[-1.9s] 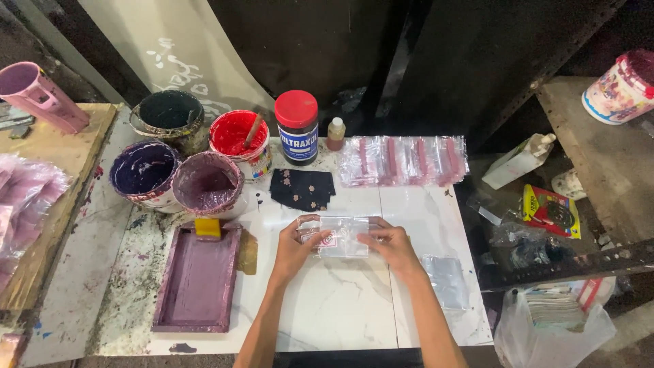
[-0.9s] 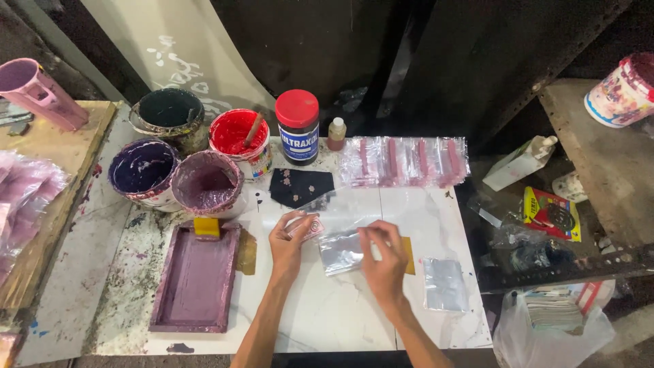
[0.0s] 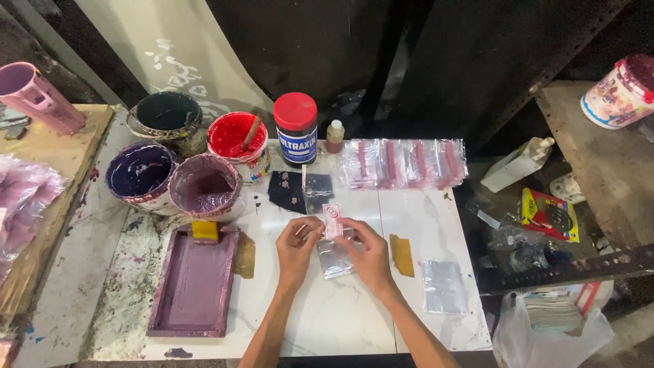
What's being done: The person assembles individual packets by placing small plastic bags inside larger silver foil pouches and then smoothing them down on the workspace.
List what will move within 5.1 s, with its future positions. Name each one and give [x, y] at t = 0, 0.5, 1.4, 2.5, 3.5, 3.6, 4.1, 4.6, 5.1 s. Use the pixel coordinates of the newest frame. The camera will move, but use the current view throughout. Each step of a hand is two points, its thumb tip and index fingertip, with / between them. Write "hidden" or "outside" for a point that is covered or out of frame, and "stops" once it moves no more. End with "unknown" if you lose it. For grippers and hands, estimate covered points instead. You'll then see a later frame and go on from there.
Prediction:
clear plastic wrapper with red label: [327, 210] [339, 220] [329, 218] [333, 221] [334, 221] [334, 221] [336, 229] stops
left hand: [320, 229]/[312, 223] [327, 234]/[331, 229] [321, 230]/[320, 225] [321, 228]/[321, 225] [322, 227]/[322, 221] [321, 228]/[321, 222] [322, 229]/[314, 209] [323, 231]/[321, 220] [323, 231]/[320, 216]
right hand: [334, 238]/[338, 219] [357, 232]/[353, 230] [341, 238]/[344, 234] [348, 229]/[345, 225] [352, 227]/[348, 226] [351, 225]/[348, 226] [352, 229]/[352, 225] [355, 229]/[353, 229] [349, 232]/[347, 226]

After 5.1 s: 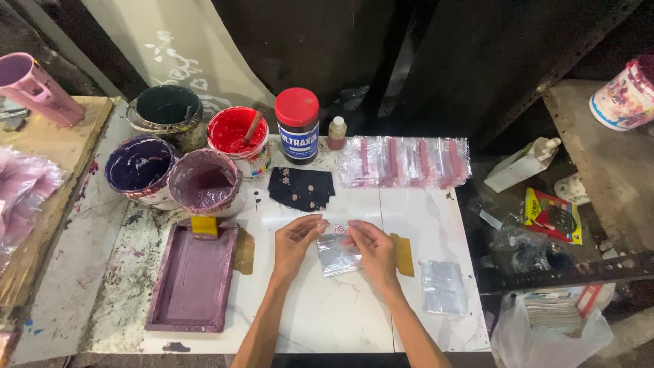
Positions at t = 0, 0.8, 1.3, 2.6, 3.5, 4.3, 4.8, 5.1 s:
clear plastic wrapper with red label: [337, 229] [337, 231] [339, 231] [345, 238] [345, 227] [343, 232] [382, 218] [388, 215]
left hand: [325, 229]/[322, 214] [323, 230]/[323, 223] [326, 230]/[326, 217] [330, 237]/[332, 224] stops
right hand: [351, 231]/[349, 225] [351, 231]/[349, 227] [354, 232]/[357, 222] [340, 244]/[349, 233] [361, 232]/[361, 223] [350, 235]/[345, 227] [388, 226]/[385, 218] [362, 227]/[353, 217]

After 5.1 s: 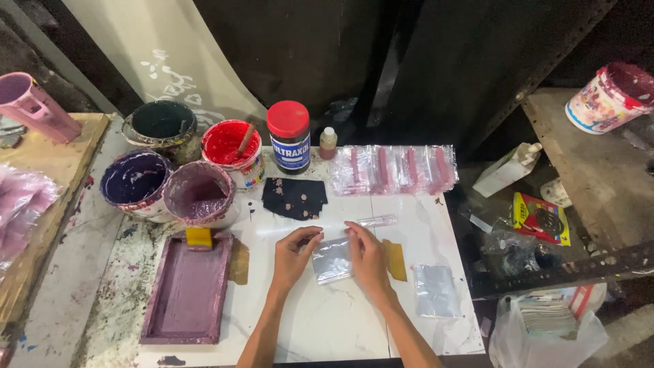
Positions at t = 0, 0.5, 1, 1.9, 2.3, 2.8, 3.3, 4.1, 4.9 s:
folded stack of silvery plastic bags: [333, 261] [333, 261] [339, 257] [340, 261] [334, 251] [343, 231] [339, 231] [351, 244] [345, 233]
left hand: [321, 238]/[321, 230] [325, 242]/[326, 232] [339, 266]/[336, 242] [338, 267]/[336, 247] [332, 245]/[331, 237] [318, 233]/[324, 216] [323, 227]/[326, 220] [342, 247]/[341, 234] [350, 254]/[342, 233]
right hand: [353, 233]/[345, 224] [355, 234]/[351, 229] [352, 246]/[346, 234] [347, 254]/[340, 235] [350, 243]/[358, 222] [362, 238]/[360, 243] [362, 246]/[365, 222] [367, 241]/[362, 241] [372, 242]/[368, 246]

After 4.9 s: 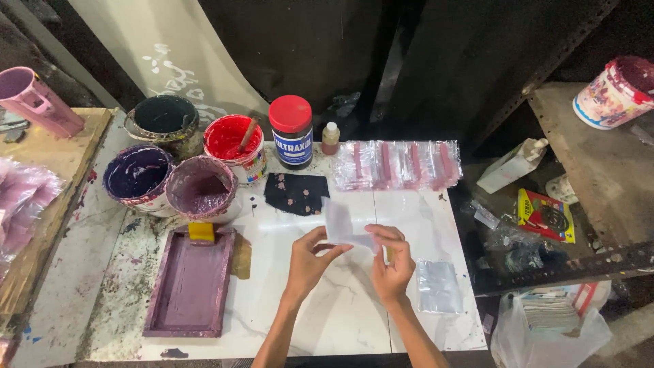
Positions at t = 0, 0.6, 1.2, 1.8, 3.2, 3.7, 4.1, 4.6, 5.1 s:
folded stack of silvery plastic bags: [347, 228] [356, 234] [363, 238] [359, 232] [348, 237] [378, 226] [371, 237] [356, 230] [377, 235]
left hand: [353, 250]/[344, 229] [354, 249]/[345, 232] [337, 244]/[329, 232] [357, 248]/[342, 244] [338, 258]/[343, 246] [367, 273]/[365, 252] [340, 262]/[334, 260] [310, 244]/[298, 233] [334, 218]/[327, 208]
right hand: [374, 237]/[371, 242] [388, 225]/[394, 223] [393, 223]/[396, 222] [406, 220]/[409, 220] [349, 251]/[347, 237] [405, 210]/[403, 207] [417, 210]/[419, 203] [409, 216]/[409, 213] [418, 240]/[427, 233]

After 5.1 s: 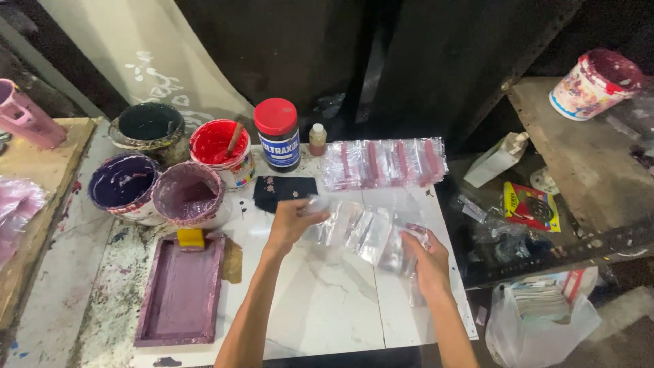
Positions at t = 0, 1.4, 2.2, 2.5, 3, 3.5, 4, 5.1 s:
folded stack of silvery plastic bags: [366, 234] [358, 238] [426, 246] [439, 255] [436, 256] [434, 255] [435, 255] [423, 262]
left hand: [323, 219]/[316, 210] [337, 205]/[327, 185] [406, 206]/[391, 176] [426, 213]/[417, 183] [415, 210]/[403, 188] [404, 208]/[398, 192] [412, 207]/[400, 188] [359, 209]/[361, 194]
right hand: [406, 237]/[415, 229] [370, 247]/[361, 232] [426, 261]/[449, 238] [432, 256]/[454, 241] [438, 258]/[454, 251] [437, 262]/[454, 255] [444, 269]/[454, 260] [413, 227]/[405, 219]

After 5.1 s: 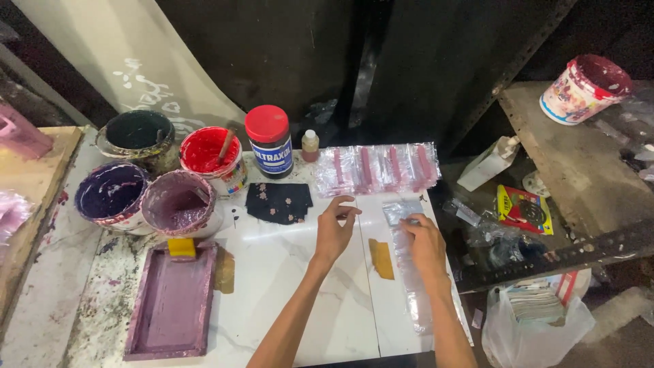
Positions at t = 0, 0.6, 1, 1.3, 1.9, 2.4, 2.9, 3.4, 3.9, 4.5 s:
single clear plastic bag: hidden hidden hidden hidden [417, 260] [420, 260] [420, 260] [415, 256] [385, 234] [365, 219]
left hand: [353, 215]/[354, 200] [366, 226]/[371, 213] [382, 235]/[396, 224] [406, 223]/[405, 214] [413, 210]/[403, 209] [400, 200]/[406, 207] [392, 196]/[418, 215] [401, 210]/[404, 212] [343, 184]/[347, 186] [292, 164]/[298, 162]
right hand: [407, 232]/[399, 224] [411, 227]/[409, 228] [413, 227]/[413, 227] [413, 229]/[414, 229] [412, 234]/[413, 235] [419, 239]/[421, 242] [428, 232]/[426, 237] [398, 245]/[437, 196] [407, 278]/[402, 258] [413, 272]/[412, 260]

